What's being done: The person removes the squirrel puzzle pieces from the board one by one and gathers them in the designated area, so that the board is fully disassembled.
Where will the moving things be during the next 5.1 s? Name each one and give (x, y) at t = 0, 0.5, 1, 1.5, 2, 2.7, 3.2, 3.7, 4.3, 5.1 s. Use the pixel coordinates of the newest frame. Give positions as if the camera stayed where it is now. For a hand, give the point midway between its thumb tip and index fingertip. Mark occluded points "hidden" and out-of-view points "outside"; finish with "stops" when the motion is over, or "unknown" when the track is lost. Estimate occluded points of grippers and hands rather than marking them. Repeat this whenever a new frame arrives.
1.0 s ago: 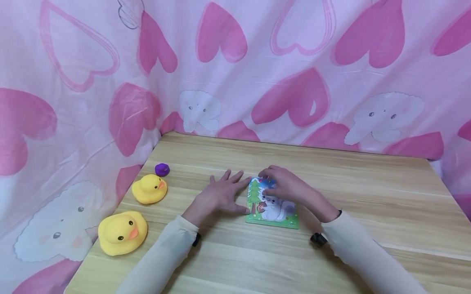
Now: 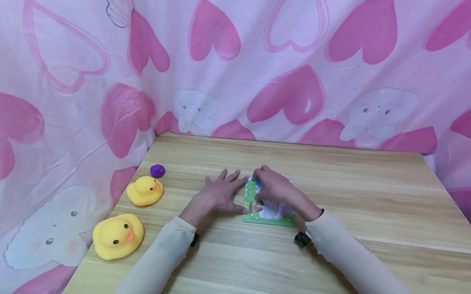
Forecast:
treetop and sky puzzle piece: (255, 186) (255, 186) (256, 184) (261, 180) (306, 184) (316, 188) stops
right hand: (255, 191) (255, 190) (256, 187) (264, 183) (308, 186) (317, 189) (290, 185) (266, 192) (266, 190) (276, 185)

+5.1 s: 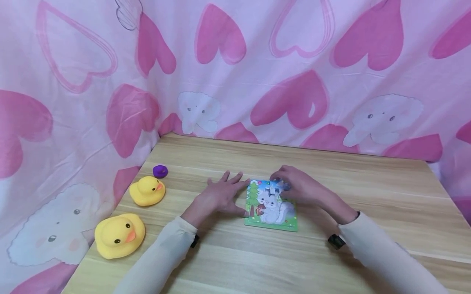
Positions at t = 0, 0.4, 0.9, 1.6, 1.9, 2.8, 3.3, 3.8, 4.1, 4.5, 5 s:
blue sky puzzle piece: (276, 187) (313, 187) (338, 196) stops
flower and trees puzzle piece: (284, 191) (284, 191) (284, 191) (284, 191) (284, 191) (284, 190) (282, 190) (328, 188) (359, 197) (361, 200) hidden
right hand: (278, 189) (316, 189) (341, 198) (307, 192) (285, 195) (283, 195) (285, 192) (330, 189) (360, 199) (364, 203) (325, 189)

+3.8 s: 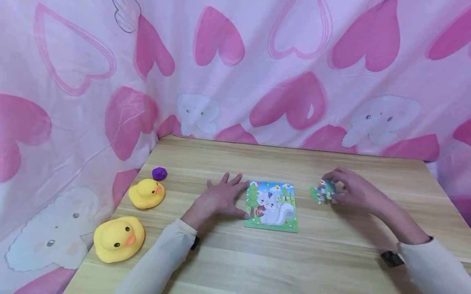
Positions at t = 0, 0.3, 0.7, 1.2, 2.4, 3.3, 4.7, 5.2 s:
flower and trees puzzle piece: (327, 189) (358, 197) (360, 201) hidden (361, 201) stops
tree and squirrel cheek puzzle piece: (257, 203) (257, 203) (257, 203) (257, 203) (256, 203) (256, 201) (322, 213) (321, 214)
right hand: (330, 190) (360, 199) (363, 204) (324, 189) (255, 206) (256, 204) (320, 215) (308, 211)

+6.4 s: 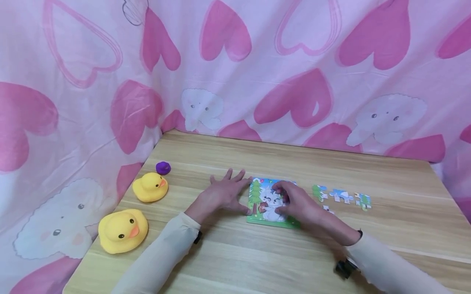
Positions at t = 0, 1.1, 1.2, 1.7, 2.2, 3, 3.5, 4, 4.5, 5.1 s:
squirrel face puzzle piece: (274, 200) (314, 197) (329, 201) (346, 217) stops
squirrel tail puzzle piece: (289, 204) (289, 204) (289, 204) (289, 204) (289, 204) (289, 204) (288, 204) (288, 202) (342, 205) (369, 222)
right hand: (275, 201) (317, 197) (332, 201) (349, 217) (339, 210) (290, 200) (286, 204) (288, 202) (343, 205) (371, 223)

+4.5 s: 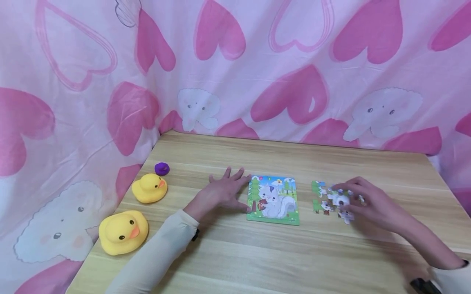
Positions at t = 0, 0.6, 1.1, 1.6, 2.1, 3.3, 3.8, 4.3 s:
squirrel tail puzzle piece: (339, 200) (366, 216) stops
right hand: (340, 200) (369, 216) (365, 217) (305, 206) (265, 210) (260, 209) stops

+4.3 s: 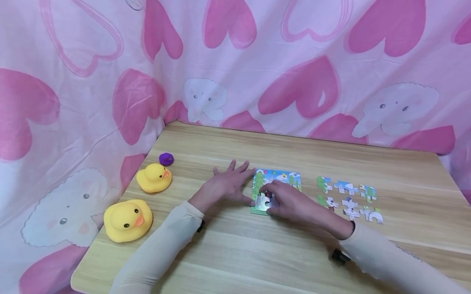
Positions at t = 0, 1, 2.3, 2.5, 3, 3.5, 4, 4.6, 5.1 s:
trunk and acorn puzzle piece: (263, 202) (329, 211) (328, 237) stops
right hand: (264, 204) (332, 213) (294, 209) (281, 207) (277, 201) (275, 207) stops

